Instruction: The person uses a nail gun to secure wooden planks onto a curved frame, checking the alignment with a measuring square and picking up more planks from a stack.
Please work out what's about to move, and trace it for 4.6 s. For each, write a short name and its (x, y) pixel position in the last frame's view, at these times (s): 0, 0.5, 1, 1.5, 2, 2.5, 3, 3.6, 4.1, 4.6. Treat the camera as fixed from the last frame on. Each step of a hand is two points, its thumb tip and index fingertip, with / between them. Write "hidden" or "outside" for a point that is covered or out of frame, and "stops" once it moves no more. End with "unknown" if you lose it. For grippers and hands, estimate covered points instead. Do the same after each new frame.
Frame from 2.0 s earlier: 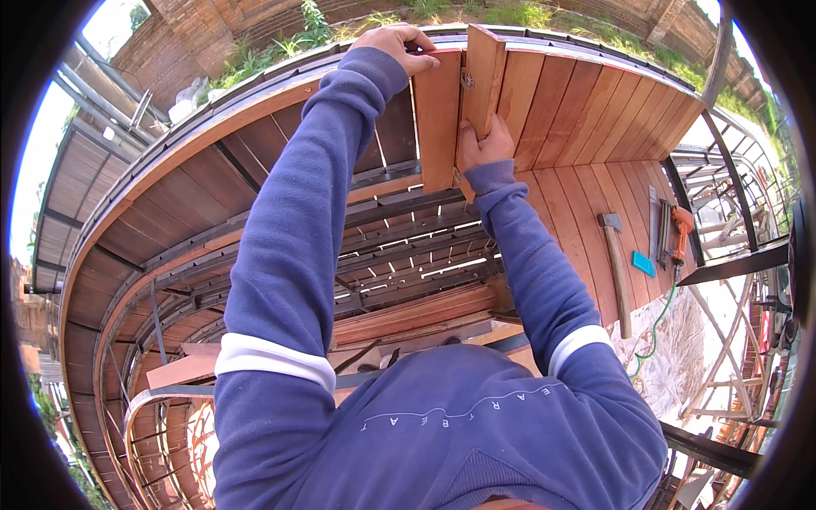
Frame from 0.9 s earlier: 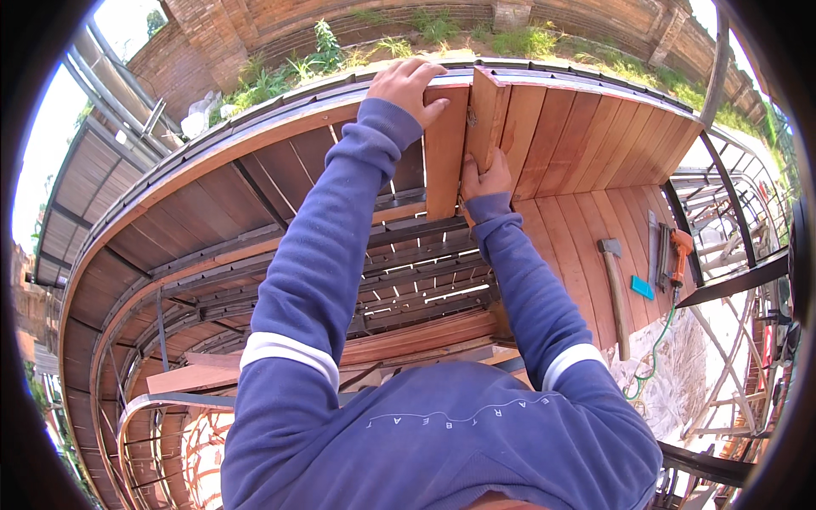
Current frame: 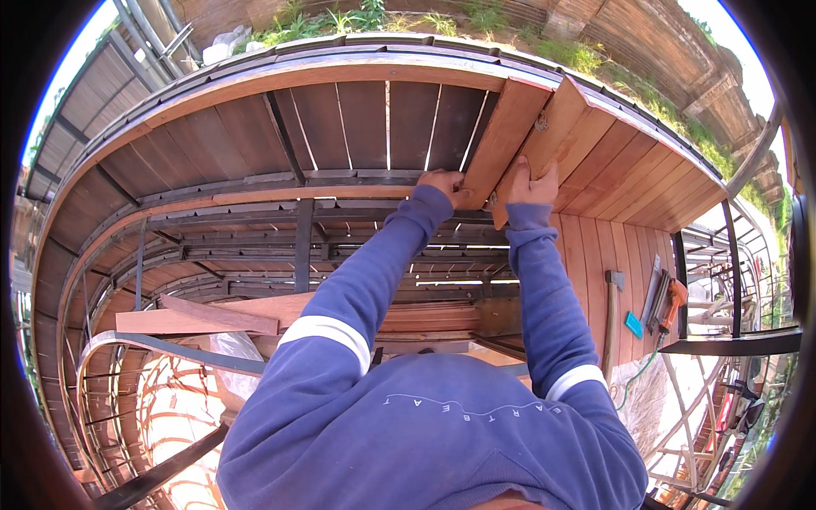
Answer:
flat reddish wooden plank: (502, 143) (502, 144) (488, 143) (479, 139) (470, 134) stops
right hand: (526, 158)/(537, 154) (524, 159)/(536, 157) (512, 168)/(536, 152) (548, 236)/(573, 216) (543, 335)/(561, 321) stops

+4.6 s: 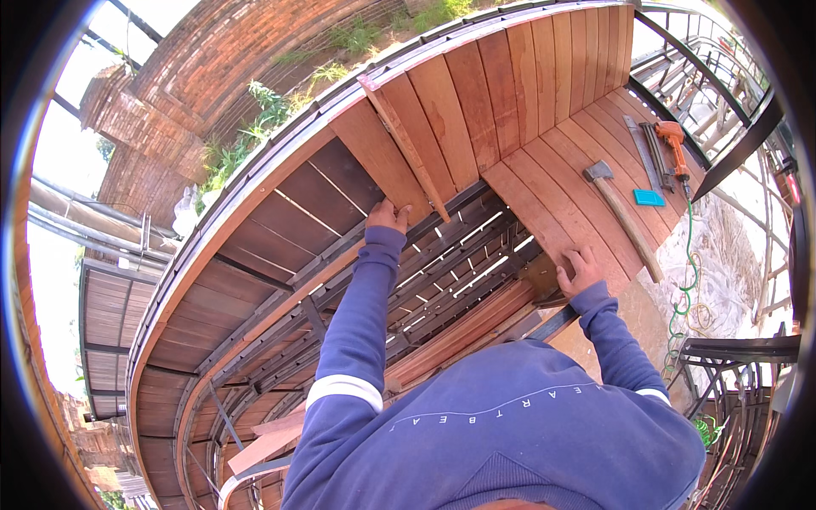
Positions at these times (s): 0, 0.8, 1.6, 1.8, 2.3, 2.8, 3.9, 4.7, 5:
flat reddish wooden plank: (380, 159) (377, 159) (391, 158) (401, 156) (384, 159) (365, 172) (401, 133) (378, 167) (345, 192)
right hand: (563, 269)/(567, 253) (562, 270)/(566, 255) (566, 267)/(570, 252) (569, 268)/(572, 254) (562, 268)/(567, 254) (614, 213)/(620, 202) (367, 208)/(367, 203) (496, 265)/(503, 251) (663, 154)/(671, 149)

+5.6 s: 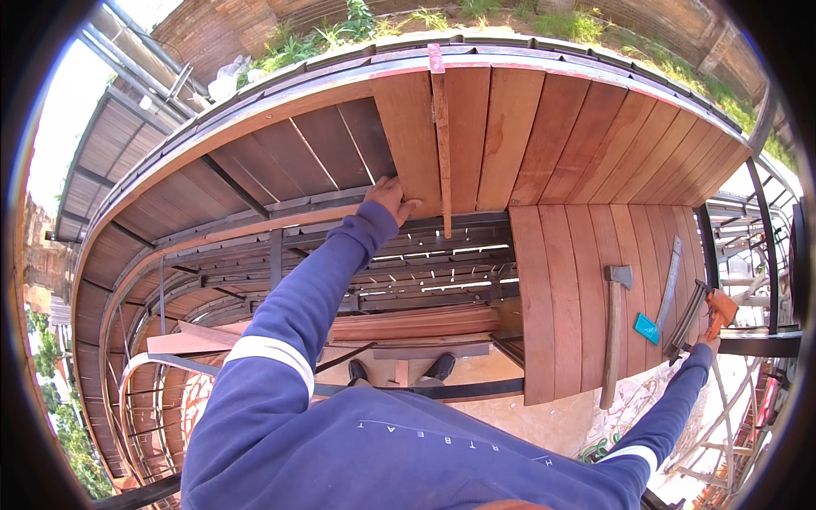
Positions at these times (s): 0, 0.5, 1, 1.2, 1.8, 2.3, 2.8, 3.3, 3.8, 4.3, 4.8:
flat reddish wooden plank: (411, 143) (427, 146) (430, 146) (426, 144) (428, 142) (426, 143) (426, 141) (419, 145) stops
orange nail gun: (711, 315) (593, 446) (434, 229) (429, 190) (440, 172) (436, 176) (434, 191) (439, 294) (423, 267) (421, 265) (428, 262)
left hand: (416, 204)/(408, 189) (433, 197)/(423, 183) (436, 198)/(425, 183) (433, 201)/(427, 185) (435, 200)/(429, 185) (431, 199)/(427, 185) (430, 198)/(427, 184) (429, 185)/(420, 174) (427, 188)/(409, 178) stops
right hand: (702, 334)/(711, 335) (583, 454)/(593, 442) (427, 246)/(427, 252) (419, 205)/(418, 216) (431, 190)/(429, 198) (428, 192)/(430, 192) (423, 210)/(424, 213) (426, 294)/(426, 290) (410, 267)/(414, 264) (407, 265)/(414, 259) (416, 261)/(414, 263)

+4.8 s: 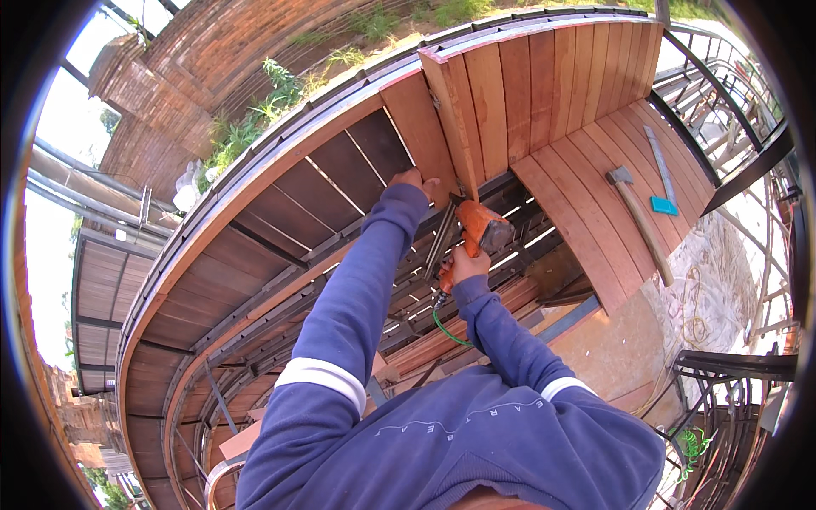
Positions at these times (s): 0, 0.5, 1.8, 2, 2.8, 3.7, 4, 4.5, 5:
short wooden plank with a knot: (453, 124) (453, 124) (453, 124) (453, 124) (584, 156) (558, 237) stops
orange nail gun: (469, 237) (513, 243) (592, 260) stops
left hand: (435, 182)/(415, 183) (428, 179)/(415, 174) (469, 354)/(461, 352) (465, 352)/(458, 352) (461, 354)/(453, 357) (468, 352)/(461, 355) (469, 352)/(464, 355) (468, 354)/(467, 352) (400, 430)/(399, 427)
right hand: (456, 247)/(455, 250) (501, 263)/(503, 249) (568, 213)/(577, 197) (459, 155)/(480, 151) (573, 147)/(576, 159) (502, 127)/(499, 102) (419, 90)/(400, 60) (427, 74)/(408, 48) (431, 61)/(417, 36)

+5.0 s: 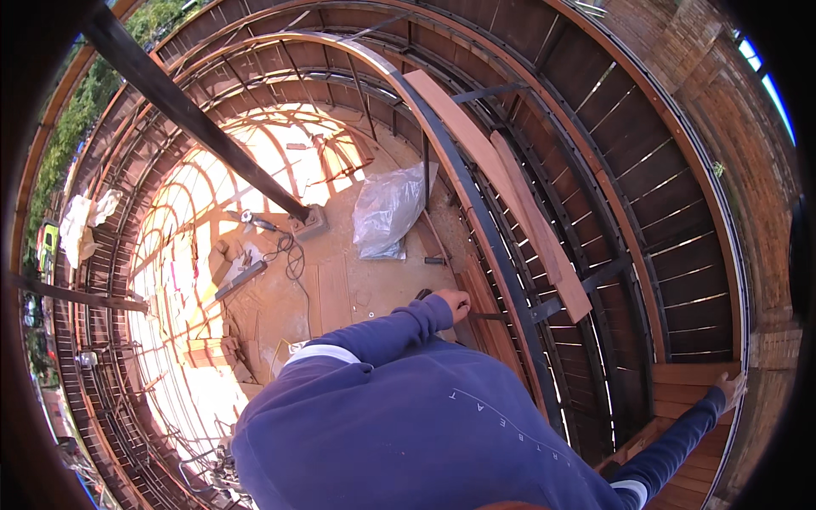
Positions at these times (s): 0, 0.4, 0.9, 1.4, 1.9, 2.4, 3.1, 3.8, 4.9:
left hand: (467, 307)/(467, 304) (376, 297)/(371, 297) (361, 330)/(360, 332) (344, 322)/(342, 324) (324, 265)/(325, 270) (317, 264)/(314, 267) (315, 313)/(312, 307) (316, 292)/(318, 294) (197, 161)/(186, 160)
right hand: (731, 377)/(746, 370) (555, 258)/(574, 236) (520, 256)/(541, 237) (509, 254)/(535, 238) (516, 263)/(543, 239) (500, 222)/(520, 211) (456, 149)/(469, 139) (418, 106)/(428, 94) (418, 231)/(427, 228)

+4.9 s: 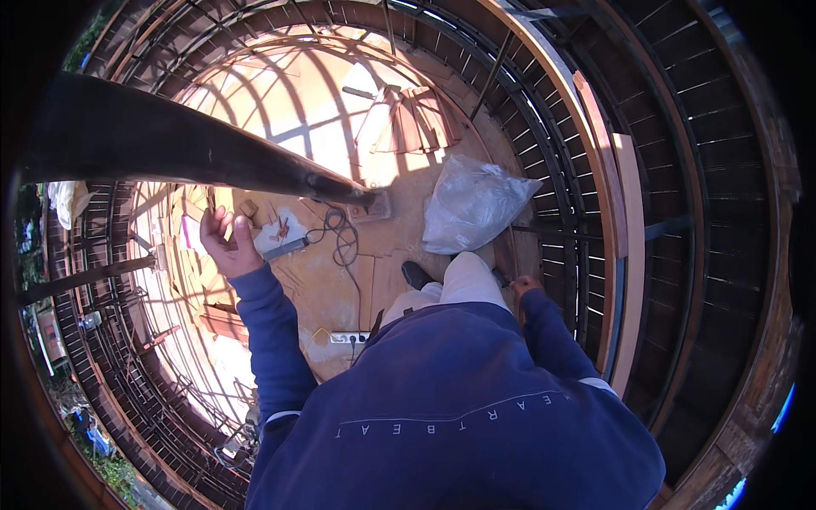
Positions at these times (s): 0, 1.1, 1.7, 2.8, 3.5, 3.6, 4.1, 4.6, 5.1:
clear plastic bag: (473, 204) (473, 204) (473, 204) (472, 168) (476, 198) (471, 192) (471, 171) hidden hidden
left hand: (237, 219)/(211, 210) (236, 116)/(171, 136) (239, 113)/(176, 129) (250, 214)/(205, 213) (295, 201)/(265, 201) (291, 205)/(263, 205) (297, 211)/(265, 213) (341, 189)/(300, 189) (433, 379)/(420, 397)
right hand: (512, 286)/(519, 280) (509, 281)/(515, 277) (523, 285)/(527, 283) (447, 183)/(451, 170) (478, 238)/(481, 236) (470, 233)/(471, 231) (411, 158)/(411, 139) (404, 198)/(403, 188) (391, 246)/(383, 237)

